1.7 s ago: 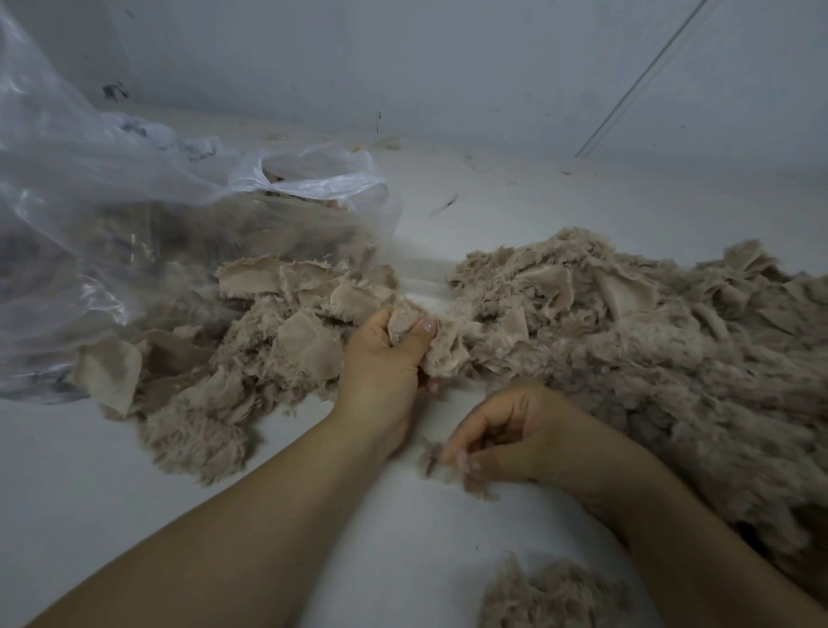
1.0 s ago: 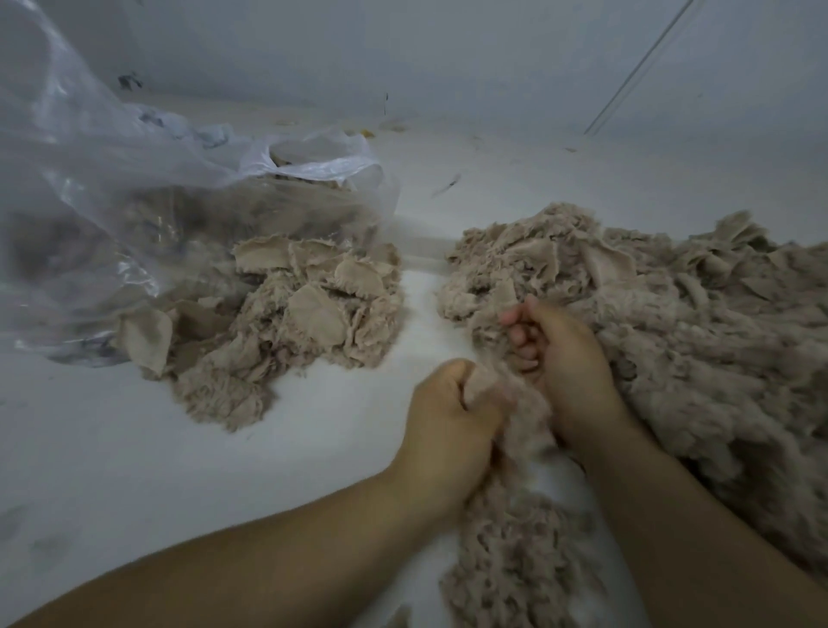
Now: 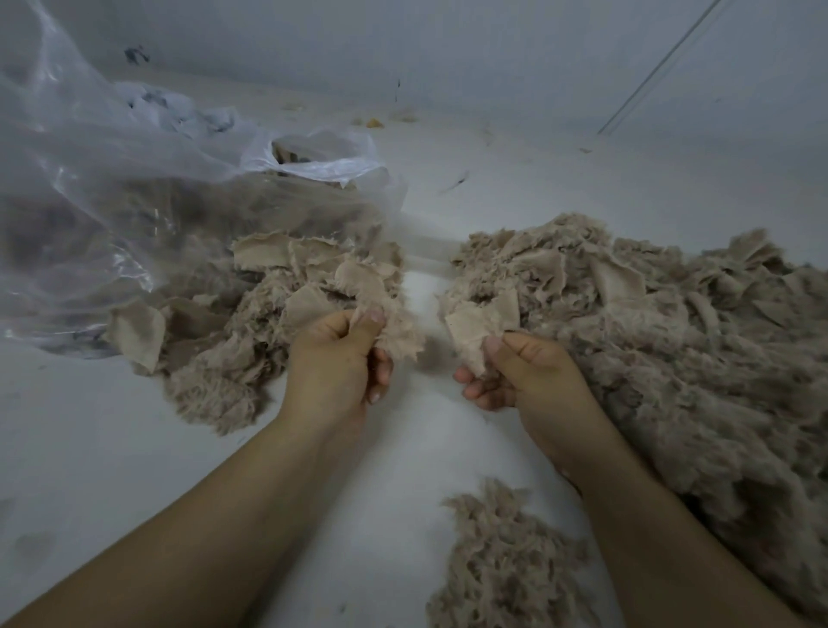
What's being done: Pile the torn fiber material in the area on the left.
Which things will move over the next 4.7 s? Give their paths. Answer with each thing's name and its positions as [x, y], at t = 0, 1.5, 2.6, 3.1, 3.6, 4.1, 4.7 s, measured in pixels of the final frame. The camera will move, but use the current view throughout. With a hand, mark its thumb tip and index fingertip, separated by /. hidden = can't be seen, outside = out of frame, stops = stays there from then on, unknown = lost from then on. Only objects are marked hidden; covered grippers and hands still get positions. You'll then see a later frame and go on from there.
ragged beige fiber piece: [393, 331] [353, 347] stops
small beige fiber piece: [471, 334] [487, 336] [464, 351] [464, 362] [455, 363] [457, 357] [451, 385]
left hand: [378, 309]/[379, 339] [480, 346]/[491, 303] [457, 336]/[451, 352] [447, 333]/[450, 350] [463, 358]/[448, 363] [440, 330]/[451, 364] [468, 346]/[451, 369]
right hand: [485, 337]/[464, 359] [505, 356]/[485, 354] [489, 348]/[464, 353] [460, 346]/[459, 349] [470, 340]/[466, 340] [480, 327]/[469, 347] [461, 356]/[462, 366]

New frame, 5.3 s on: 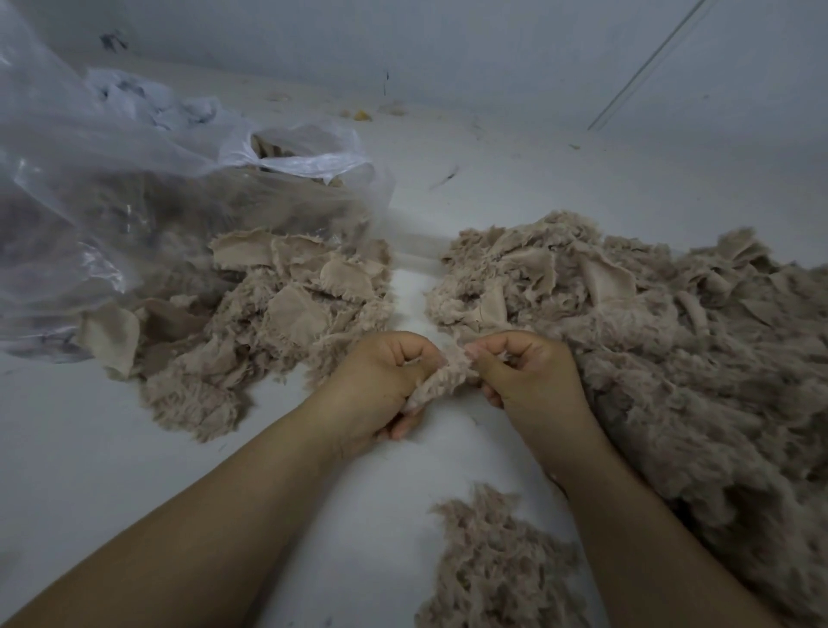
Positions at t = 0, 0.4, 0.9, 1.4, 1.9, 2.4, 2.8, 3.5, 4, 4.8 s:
small beige fiber piece: [442, 378] [451, 374] [440, 366] [400, 373] [361, 379] hidden hidden hidden hidden hidden
frayed beige fiber piece: hidden hidden hidden [474, 347] [474, 347] [472, 355] [460, 360] [450, 372] [447, 370] [450, 403]
small heap of fiber shreds: [498, 563] [498, 563] [498, 563] [498, 563] [511, 584] [509, 572] stops
left hand: [438, 357]/[441, 382] [441, 357]/[431, 383] [423, 342]/[412, 371] [352, 352]/[355, 342] [502, 489]/[489, 499] [461, 352]/[455, 371] [457, 365]/[452, 363] [448, 358]/[440, 333] [455, 358]/[440, 371] [462, 383]/[448, 395]
right hand: [467, 345]/[465, 359] [457, 338]/[453, 379] [467, 346]/[466, 378] [462, 403]/[426, 390] [502, 334]/[488, 355] [441, 401]/[442, 424] [459, 347]/[456, 360] [456, 355]/[459, 368] [468, 340]/[465, 370] [458, 352]/[456, 371]

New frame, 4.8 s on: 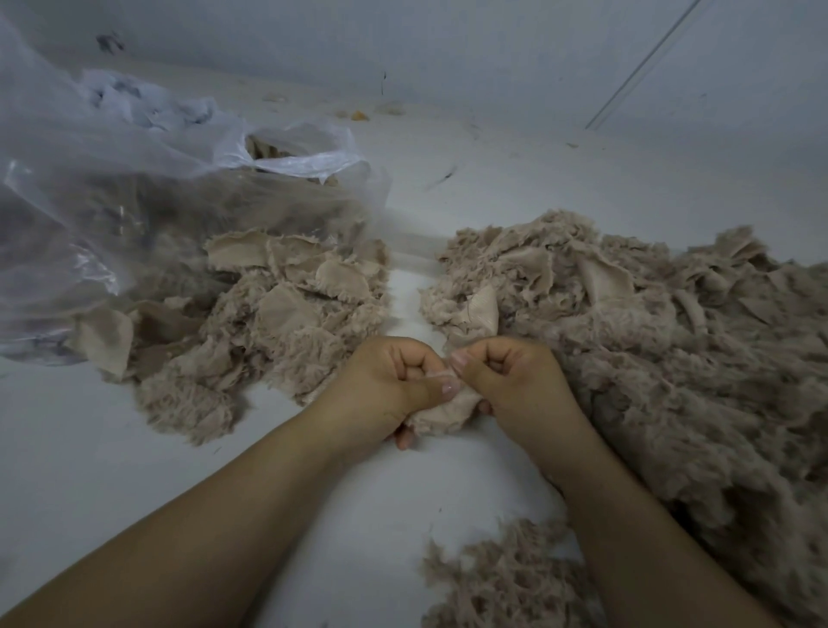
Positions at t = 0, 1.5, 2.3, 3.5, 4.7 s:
frayed beige fiber piece: [446, 404] hidden [354, 342] hidden hidden
flat rounded beige fiber piece: [481, 311] [481, 311] [481, 323] [456, 326] [444, 354]
left hand: [459, 384]/[445, 396] [366, 357]/[370, 350] [448, 343]/[450, 343] [454, 324]/[455, 336] [432, 319]/[440, 357]
right hand: [455, 353]/[453, 372] [483, 325]/[470, 316] [488, 328]/[475, 335] [482, 345]/[461, 327] [468, 333]/[453, 351]

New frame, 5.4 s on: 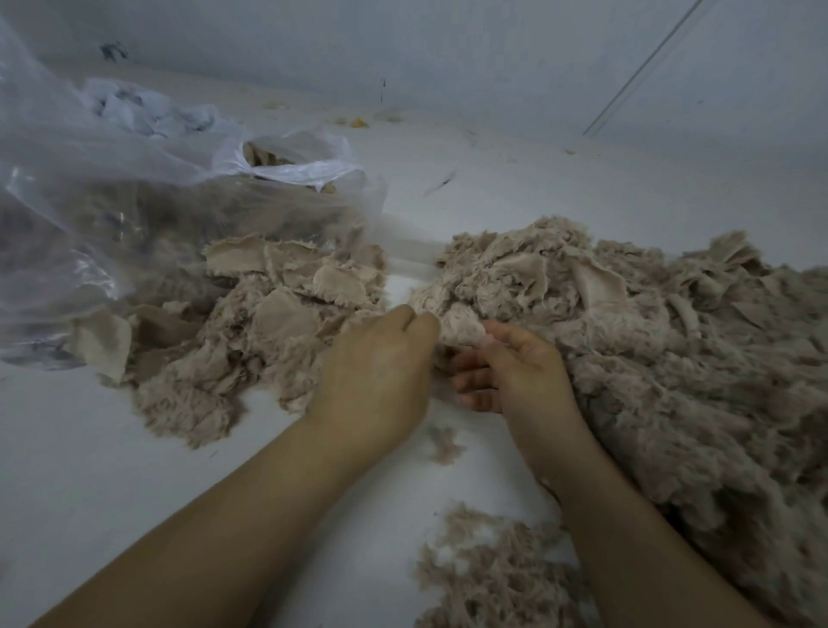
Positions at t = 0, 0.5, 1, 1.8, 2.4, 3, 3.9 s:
flat rounded beige fiber piece: [381, 352] [331, 346] stops
smooth beige fiber flake: [462, 326] [462, 326] [462, 326] [456, 366] [455, 345] [435, 356] [454, 401]
left hand: [402, 367]/[409, 361] [432, 362]/[456, 332] [435, 360]/[453, 349] [432, 351]/[449, 349] [424, 353]/[445, 338] [441, 352]/[426, 329] [458, 373]/[454, 388]
right hand: [481, 338]/[477, 317] [484, 346]/[462, 346] [481, 354]/[457, 352] [474, 337]/[442, 347] [482, 335]/[465, 318] [460, 347]/[460, 330] [461, 341]/[461, 357]

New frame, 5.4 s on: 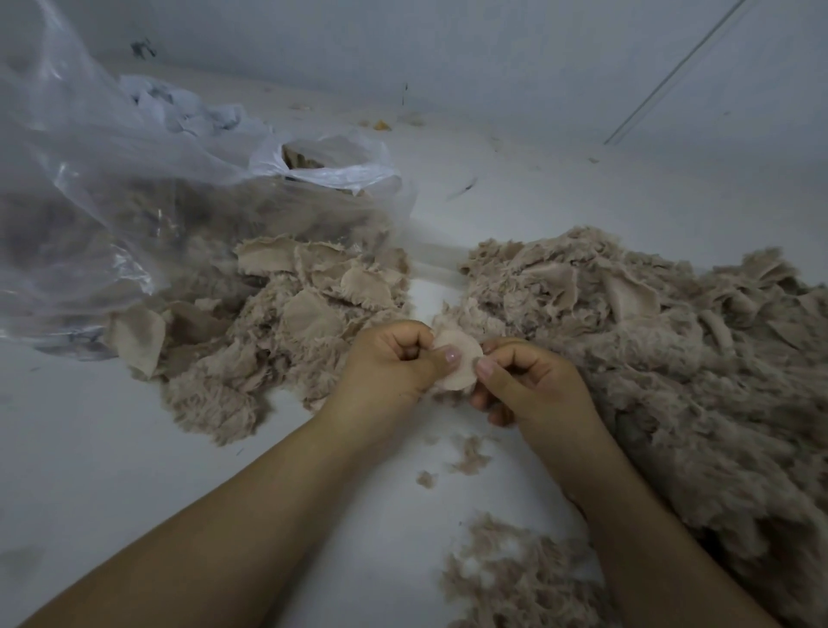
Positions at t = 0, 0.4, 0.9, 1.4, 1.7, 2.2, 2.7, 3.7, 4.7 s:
smooth beige fiber flake: [455, 360] [450, 340] [466, 349] [374, 305] [394, 323] stops
left hand: [466, 353]/[442, 370] [447, 326]/[434, 349] [458, 337]/[454, 364] [354, 340]/[358, 323] [402, 391]/[424, 367] [483, 423]/[470, 435] [490, 398]/[496, 373] [442, 350]/[452, 341] [470, 350]/[458, 360]
right hand: [477, 360]/[474, 379] [460, 370]/[462, 382] [459, 378]/[461, 393] [462, 398]/[456, 407] [510, 334]/[505, 377] [516, 337]/[499, 361] [515, 333]/[501, 365] [488, 350]/[488, 364] [497, 344]/[504, 384]

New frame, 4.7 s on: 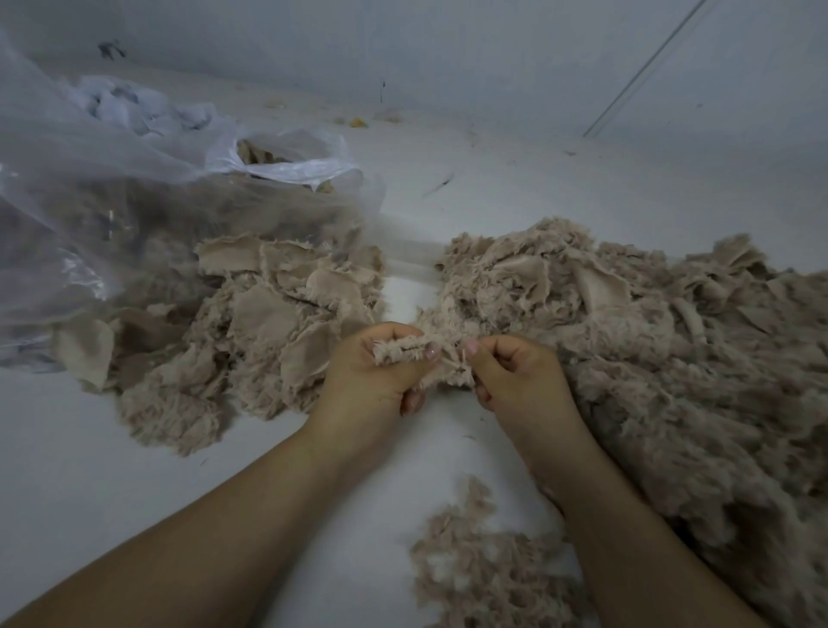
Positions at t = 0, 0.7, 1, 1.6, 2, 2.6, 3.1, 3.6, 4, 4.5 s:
tufted beige fiber piece: [427, 357] [415, 340] [426, 344] [412, 331] [420, 331] [447, 381] [451, 402] [420, 355] [422, 363] [439, 370]
left hand: [439, 346]/[428, 357] [405, 323]/[389, 348] [433, 331]/[440, 341] [410, 315]/[417, 335] [394, 310]/[391, 324] [460, 386]/[452, 380] [462, 398]/[442, 399] [428, 348]/[414, 364] [445, 358]/[433, 379] [452, 404]/[448, 368]
right hand: [470, 339]/[478, 380] [472, 340]/[465, 366] [474, 320]/[453, 321] [457, 331]/[448, 370] [419, 416]/[420, 424] [456, 350]/[450, 371] [459, 347]/[458, 373] [430, 408]/[426, 397] [437, 370]/[443, 376] [462, 342]/[448, 376]

